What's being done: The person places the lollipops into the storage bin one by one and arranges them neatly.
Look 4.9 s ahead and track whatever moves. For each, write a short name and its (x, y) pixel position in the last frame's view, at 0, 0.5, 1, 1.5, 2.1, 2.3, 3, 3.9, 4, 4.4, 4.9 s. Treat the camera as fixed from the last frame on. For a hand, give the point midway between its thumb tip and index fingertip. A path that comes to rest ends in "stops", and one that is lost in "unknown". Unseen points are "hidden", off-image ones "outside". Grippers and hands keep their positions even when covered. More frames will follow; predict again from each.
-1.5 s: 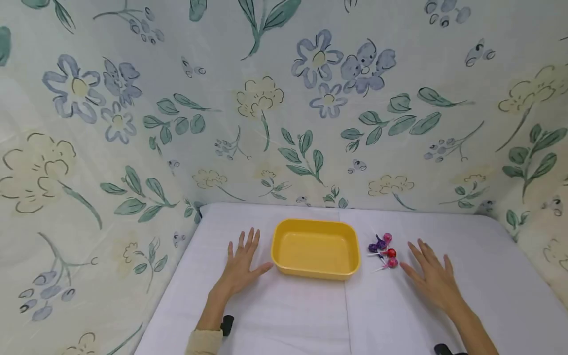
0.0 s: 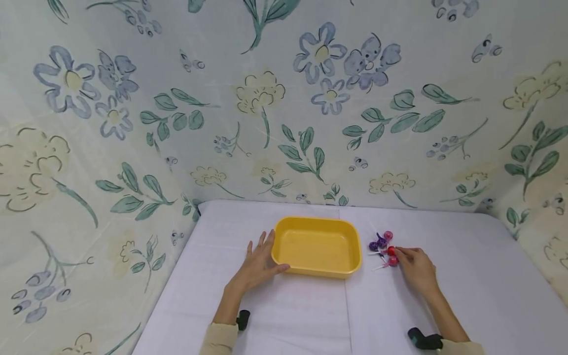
red lollipop: (391, 250) (389, 252) (388, 251) (388, 251) (375, 233) (350, 229) (293, 231) (280, 241) stops
right hand: (403, 251) (397, 251) (395, 252) (396, 253) (380, 234) (358, 228) (298, 231) (285, 240) stops

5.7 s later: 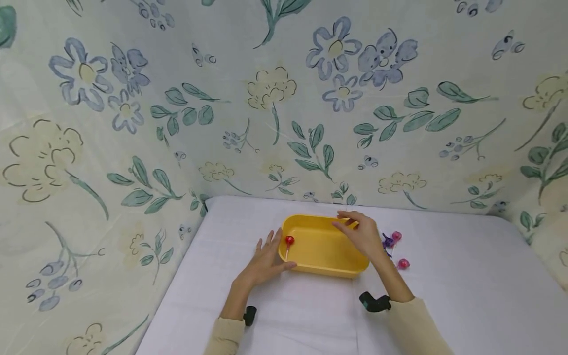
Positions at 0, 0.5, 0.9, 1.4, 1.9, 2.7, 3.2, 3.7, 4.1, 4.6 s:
pink lollipop: (397, 236) (397, 236) (397, 235) (396, 234) (396, 236) (398, 241) (400, 233) (346, 225) (309, 233) (300, 239)
right hand: (341, 219) (409, 226) (404, 235) (402, 235) (401, 237) (403, 243) (405, 234) (351, 226) (313, 235) (303, 241)

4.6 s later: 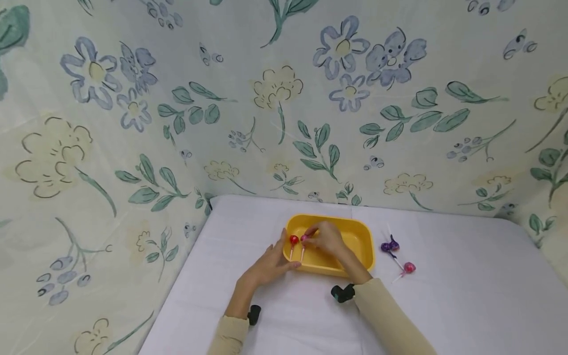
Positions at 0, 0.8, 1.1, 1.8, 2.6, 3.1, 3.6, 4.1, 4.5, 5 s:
pink lollipop: (409, 267) (409, 267) (409, 267) (409, 267) (409, 267) (409, 267) (410, 268) (406, 266) (411, 258) (356, 228)
right hand: (308, 241) (305, 243) (305, 244) (305, 243) (344, 229) (423, 253) (419, 270) (414, 267) (416, 259) (361, 229)

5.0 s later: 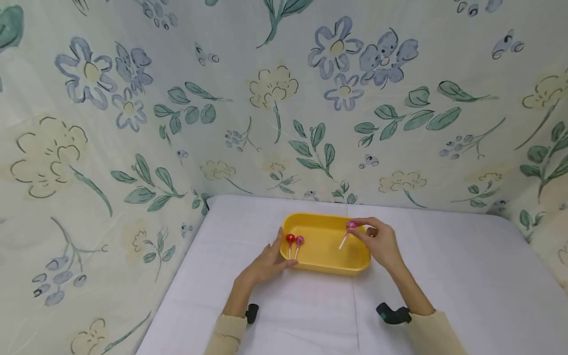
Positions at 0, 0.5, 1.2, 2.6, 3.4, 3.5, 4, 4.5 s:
pink lollipop: (351, 226) (313, 235) (309, 240) stops
right hand: (357, 227) (316, 237) (311, 241) (313, 235) (392, 234) (390, 240) (388, 248) (386, 249)

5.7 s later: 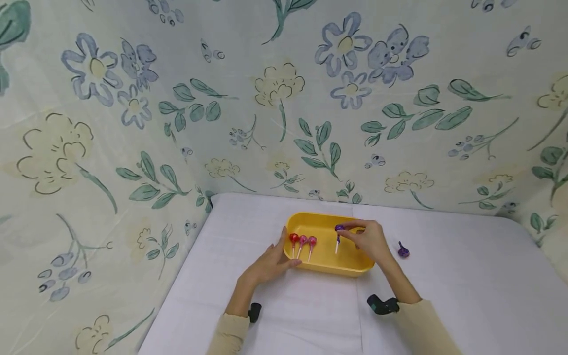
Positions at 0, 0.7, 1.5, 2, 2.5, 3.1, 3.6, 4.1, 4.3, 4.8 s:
purple lollipop: (340, 228) (322, 239) stops
purple lollipop: (404, 252) (404, 252) (404, 252) (404, 252) (404, 252) (401, 250) (397, 247) (397, 231) (383, 223) (340, 231)
right hand: (346, 230) (326, 241) (325, 241) (337, 230) (409, 243) (410, 249) (405, 249) (403, 232) (391, 224) (345, 232)

